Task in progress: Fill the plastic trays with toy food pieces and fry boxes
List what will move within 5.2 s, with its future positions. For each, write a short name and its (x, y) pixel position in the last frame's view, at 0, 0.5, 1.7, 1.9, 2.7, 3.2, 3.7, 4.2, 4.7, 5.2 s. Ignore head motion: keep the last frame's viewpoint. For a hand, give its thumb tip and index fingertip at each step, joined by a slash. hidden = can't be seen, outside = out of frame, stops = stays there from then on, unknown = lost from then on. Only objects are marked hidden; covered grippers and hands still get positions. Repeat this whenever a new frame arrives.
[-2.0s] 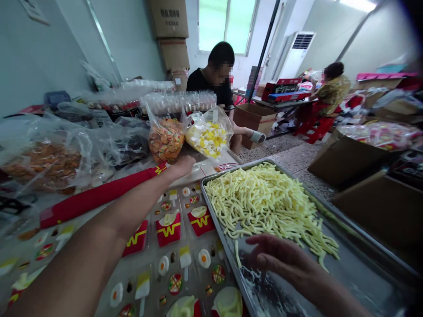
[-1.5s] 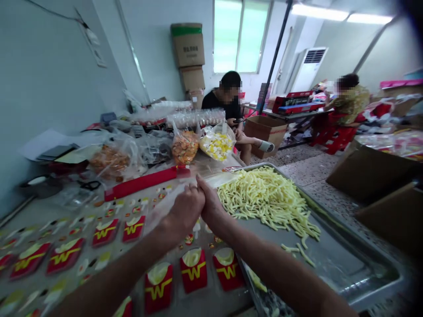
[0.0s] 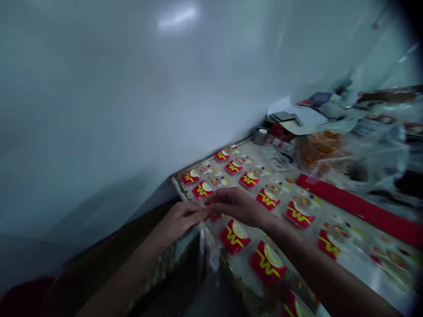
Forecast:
plastic tray with red fry box and toy food: (197, 173) (197, 173) (186, 173) (188, 175) (202, 184) (208, 191) (213, 191) (247, 193) (319, 220) (347, 254)
clear plastic bag: (195, 255) (165, 218) (164, 217) (163, 219) (168, 222) (170, 224) (166, 226) (173, 212) (220, 221) (258, 247)
left hand: (208, 212)/(211, 216) (169, 205)/(167, 212) (173, 208)/(167, 208) (173, 212)/(167, 210) (176, 222)/(172, 215) (179, 226)/(176, 218) (183, 217)/(183, 212) (182, 204)/(178, 206) (227, 221)/(215, 216) (272, 251)/(258, 229)
right hand: (213, 203)/(208, 203) (197, 186)/(183, 170) (189, 185)/(173, 166) (190, 188)/(175, 168) (200, 196)/(193, 171) (206, 204)/(198, 180) (209, 202)/(204, 179) (236, 203)/(237, 175) (288, 226)/(297, 180) (311, 252)/(321, 210)

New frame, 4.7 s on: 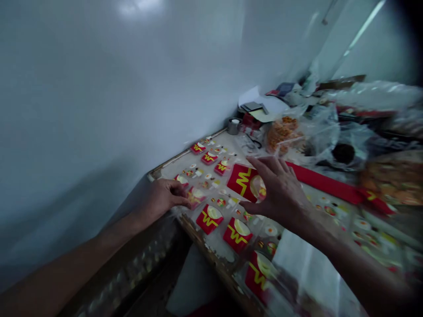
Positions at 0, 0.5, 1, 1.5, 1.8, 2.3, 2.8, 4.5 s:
plastic tray with red fry box and toy food: (261, 188) (267, 206) (258, 221) (256, 225) (255, 222) (254, 221) (246, 207) (235, 197)
clear plastic bag: (188, 204) (208, 217) (217, 209) (210, 211) (210, 212) (218, 210) (239, 205) (235, 197)
left hand: (195, 203)/(184, 201) (231, 220)/(222, 206) (239, 203)/(236, 196) (239, 206)/(232, 202) (237, 204)/(231, 202) (245, 204)/(240, 204) (253, 201)/(253, 190) (273, 218)/(274, 223)
right hand: (243, 198)/(246, 158) (263, 215)/(265, 180) (260, 232)/(252, 196) (257, 235)/(251, 200) (259, 235)/(250, 199) (258, 235)/(249, 199) (247, 217)/(257, 198) (279, 219)/(273, 226)

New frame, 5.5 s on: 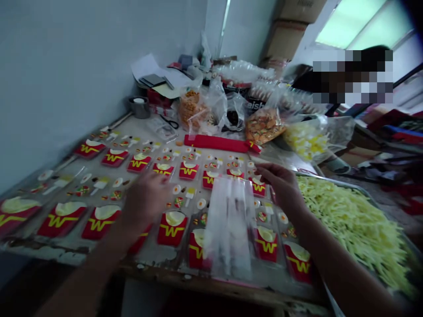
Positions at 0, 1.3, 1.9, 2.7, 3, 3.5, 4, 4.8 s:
plastic tray with red fry box and toy food: (70, 210) (70, 210) (68, 210) (79, 217) (106, 217) (161, 214) (197, 206) (194, 199)
clear plastic bag: hidden outside outside outside (40, 304) (121, 244) (155, 222) (192, 198)
left hand: (173, 187)/(168, 187) outside outside (47, 286)/(28, 294) (32, 288)/(29, 280) (108, 250)/(118, 232) unknown
right hand: (257, 168)/(255, 167) (70, 222)/(40, 216) (81, 218)/(34, 215) (74, 239)/(30, 214) (98, 239)/(65, 213) (161, 237)/(129, 210) (190, 225)/(188, 190) (199, 222)/(206, 196)

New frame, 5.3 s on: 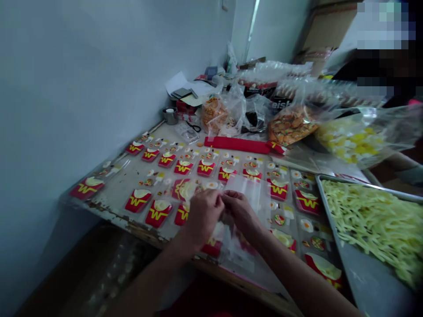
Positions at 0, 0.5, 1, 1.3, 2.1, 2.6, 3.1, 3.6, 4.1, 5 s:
plastic tray with red fry box and toy food: (195, 192) (175, 190) (123, 185) stops
plastic tray with red fry box and toy food: (143, 194) (143, 194) (143, 194) (143, 194) (143, 194) (143, 192) (151, 175) (190, 174) (220, 174) (231, 179)
clear plastic bag: (195, 192) (175, 190) (123, 185) stops
clear plastic bag: hidden hidden hidden (230, 210) (105, 279) (90, 282) (99, 235) (134, 243) (162, 228) (187, 234)
left hand: (214, 198)/(220, 200) (172, 202)/(173, 171) (208, 180)/(202, 175) (237, 184)/(229, 183) (114, 235)/(112, 244) (91, 229)/(100, 232) (108, 218)/(112, 223) (149, 211)/(142, 218) (176, 197)/(169, 199) (204, 203)/(200, 195)
right hand: (218, 195)/(220, 199) (196, 177)/(199, 182) (278, 171)/(277, 170) (281, 184)/(276, 184) (146, 193)/(133, 185) (150, 199)/(128, 192) (153, 188)/(133, 163) (187, 189)/(173, 157) (216, 188)/(207, 157) (225, 190)/(218, 161)

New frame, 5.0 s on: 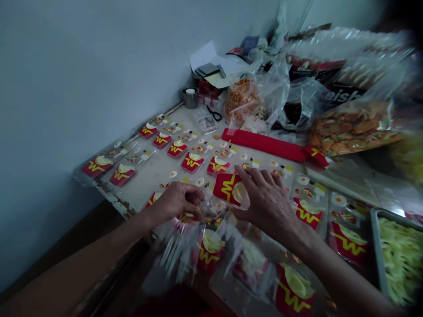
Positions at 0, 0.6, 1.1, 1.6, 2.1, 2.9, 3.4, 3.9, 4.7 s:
plastic tray with red fry box and toy food: (245, 193) (239, 203) (235, 209) (228, 199) (225, 198) (212, 198) (186, 186) (155, 173) (112, 153)
clear plastic bag: (177, 247) (166, 246) (186, 209) (210, 194) (224, 194) (211, 196) (188, 185) (158, 173) (112, 153)
left hand: (205, 214)/(202, 201) (201, 204)/(204, 189) (213, 203)/(212, 198) (212, 199)/(215, 187) (211, 188)/(214, 187) (220, 199)/(221, 200) (177, 211)/(190, 177) unknown
right hand: (235, 203)/(233, 167) (229, 218)/(222, 182) (225, 226)/(218, 190) (221, 226)/(239, 191) (230, 236)/(246, 214) (237, 217)/(235, 218) (201, 186)/(205, 193) (251, 166)/(250, 165) (247, 184)/(244, 177)

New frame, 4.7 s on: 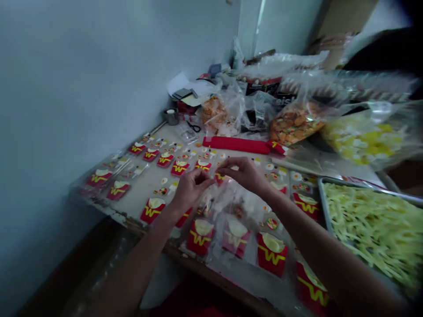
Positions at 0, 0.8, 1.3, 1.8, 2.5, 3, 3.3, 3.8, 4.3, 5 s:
plastic tray with red fry box and toy food: (158, 203) (158, 203) (154, 202) (154, 174) (171, 187) (186, 188) (190, 187) (197, 198) (205, 199) (203, 194)
clear plastic bag: (211, 207) (89, 248) (101, 231) (107, 243) (143, 232) (145, 221) (153, 221) (147, 216) (177, 201) (198, 194)
left hand: (217, 182)/(212, 180) (99, 215)/(109, 220) (108, 219)/(117, 220) (126, 213)/(121, 215) (156, 218)/(151, 213) (162, 205)/(158, 195) (167, 200)/(166, 193) (173, 189)/(170, 183) (195, 187)/(201, 183) (190, 193)/(193, 187)
right hand: (217, 170)/(216, 167) (166, 211)/(142, 197) (165, 207)/(139, 200) (163, 185)/(145, 158) (182, 196)/(162, 173) (188, 200)/(177, 174) (191, 197)/(184, 171) (196, 213)/(186, 184) (204, 214)/(197, 183) (214, 220)/(223, 198)

